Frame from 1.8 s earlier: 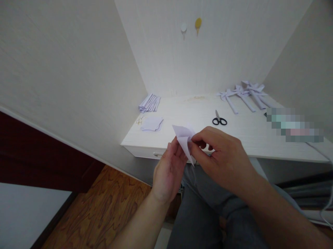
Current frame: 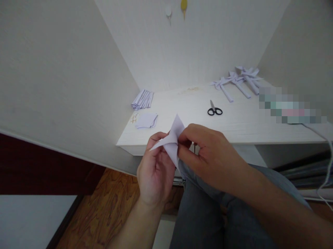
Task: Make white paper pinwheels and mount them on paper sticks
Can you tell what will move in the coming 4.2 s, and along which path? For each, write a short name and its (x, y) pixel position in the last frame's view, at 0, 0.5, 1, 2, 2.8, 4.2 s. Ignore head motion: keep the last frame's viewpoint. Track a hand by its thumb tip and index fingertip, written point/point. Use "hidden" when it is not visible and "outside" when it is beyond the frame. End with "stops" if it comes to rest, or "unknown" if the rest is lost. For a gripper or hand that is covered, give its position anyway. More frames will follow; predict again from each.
left hand: (159, 141)/(169, 136) (165, 146)/(161, 135) (161, 148)/(164, 141) (163, 145)/(168, 146) (167, 148)/(173, 147) (171, 143)/(175, 141)
right hand: (179, 145)/(181, 151) (174, 147)/(169, 149) (168, 156)/(165, 151) (174, 146)/(177, 154) (174, 148)/(179, 155) (172, 143)/(181, 140)

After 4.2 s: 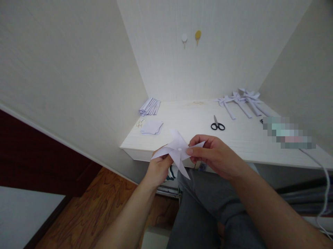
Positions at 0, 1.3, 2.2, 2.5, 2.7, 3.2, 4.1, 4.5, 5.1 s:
white paper pinwheel head: (178, 150) (184, 158) (179, 152) (179, 152) (178, 151) (183, 147) (193, 139) (198, 128) (194, 119)
left hand: (179, 152)/(182, 150) (186, 162)/(189, 157) (188, 155)/(184, 158) (187, 155)/(183, 157) (187, 154)/(183, 157) (184, 149)/(185, 153) (189, 140)/(193, 143) (195, 128)/(196, 132) (191, 116)/(191, 119)
right hand: (184, 152)/(190, 150) (184, 152)/(184, 153) (187, 151)/(185, 151) (185, 152)/(183, 153) (184, 152)/(182, 154) (186, 149)/(184, 149) (198, 140)/(194, 142) (198, 129)/(198, 131) (194, 119)/(194, 121)

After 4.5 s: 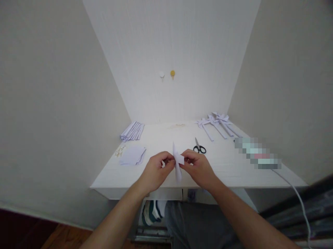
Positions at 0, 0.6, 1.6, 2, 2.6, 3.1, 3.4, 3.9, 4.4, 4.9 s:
white paper pinwheel head: (177, 160) (175, 147) (172, 146) (173, 147) (173, 147) (181, 148) (184, 154) (186, 157) stops
rolled white paper stick: hidden hidden hidden hidden hidden (153, 130) (157, 141) (163, 165) (166, 172) (170, 174)
left hand: (174, 161)/(176, 164) (172, 145)/(172, 147) (139, 132)/(136, 130) unknown
right hand: (177, 162)/(177, 164) (175, 147)/(175, 149) (172, 145)/(174, 148) (172, 145)/(174, 148) (172, 144)/(173, 148) (181, 147)/(183, 150) (185, 152)/(188, 156) (188, 156)/(189, 159) (186, 155)/(187, 159) (187, 157)/(189, 161)

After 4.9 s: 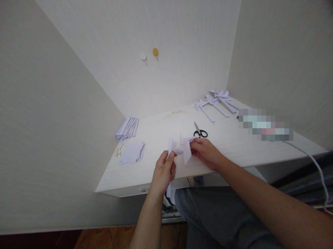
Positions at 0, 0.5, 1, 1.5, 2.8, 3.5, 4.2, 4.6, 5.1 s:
white paper pinwheel head: (185, 148) (185, 149) (185, 150) (185, 149) (179, 171) hidden hidden (159, 201) (156, 195)
rolled white paper stick: (170, 167) (171, 170) (173, 169) (173, 166) (164, 174) hidden (123, 224) (131, 200) (130, 195)
left hand: (174, 151)/(176, 156) (178, 155)/(175, 160) (179, 156)/(175, 160) (181, 156)/(177, 160) (162, 178)/(167, 171) unknown
right hand: (186, 146)/(189, 150) (186, 147)/(189, 151) (187, 147)/(190, 151) (187, 147)/(190, 151) (175, 170)/(185, 174) unknown

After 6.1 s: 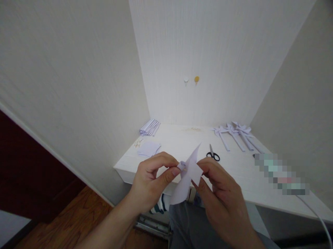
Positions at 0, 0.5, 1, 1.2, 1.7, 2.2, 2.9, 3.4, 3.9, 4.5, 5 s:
white paper pinwheel head: (189, 173) (188, 171) (188, 170) (188, 171) (186, 165) (169, 145) (185, 131) (183, 124) (200, 119) (217, 116) (213, 118)
rolled white paper stick: (177, 169) (177, 168) (177, 168) (177, 170) (173, 176) (172, 176) (186, 158) (190, 150) (205, 140) (220, 135) (218, 136)
left hand: (181, 169)/(182, 171) (182, 167)/(182, 171) (183, 166)/(182, 169) (182, 165)/(182, 169) (181, 162)/(182, 166) (168, 148)/(168, 148) (187, 154)/(188, 154) (189, 143)/(192, 144) (192, 144)/(192, 142) (190, 147)/(191, 145) (190, 147)/(191, 146)
right hand: (195, 173)/(196, 184) (193, 169)/(193, 180) (191, 168)/(191, 179) (190, 168)/(190, 177) (188, 163)/(188, 171) (174, 186)/(177, 188) (183, 171)/(187, 180) (191, 164)/(193, 174) (207, 153)/(206, 160) (218, 148)/(221, 145) (217, 146)/(220, 143)

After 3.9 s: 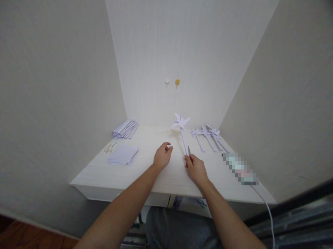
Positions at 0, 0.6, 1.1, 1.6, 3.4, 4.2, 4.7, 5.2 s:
white paper pinwheel head: (181, 122) (195, 120) (191, 122) (197, 120) hidden hidden (194, 132) (194, 132)
rolled white paper stick: (184, 143) (197, 138) (196, 139) (199, 138) hidden hidden (200, 143) (200, 143)
left hand: (172, 148)/(172, 145) (170, 151)/(171, 149) (170, 151)/(171, 150) (170, 151)/(171, 150) (169, 151)/(171, 150) (170, 152)/(171, 150) (169, 152)/(171, 150) (152, 161)/(154, 157)
right hand: (186, 156)/(185, 164) (195, 150)/(198, 147) stops

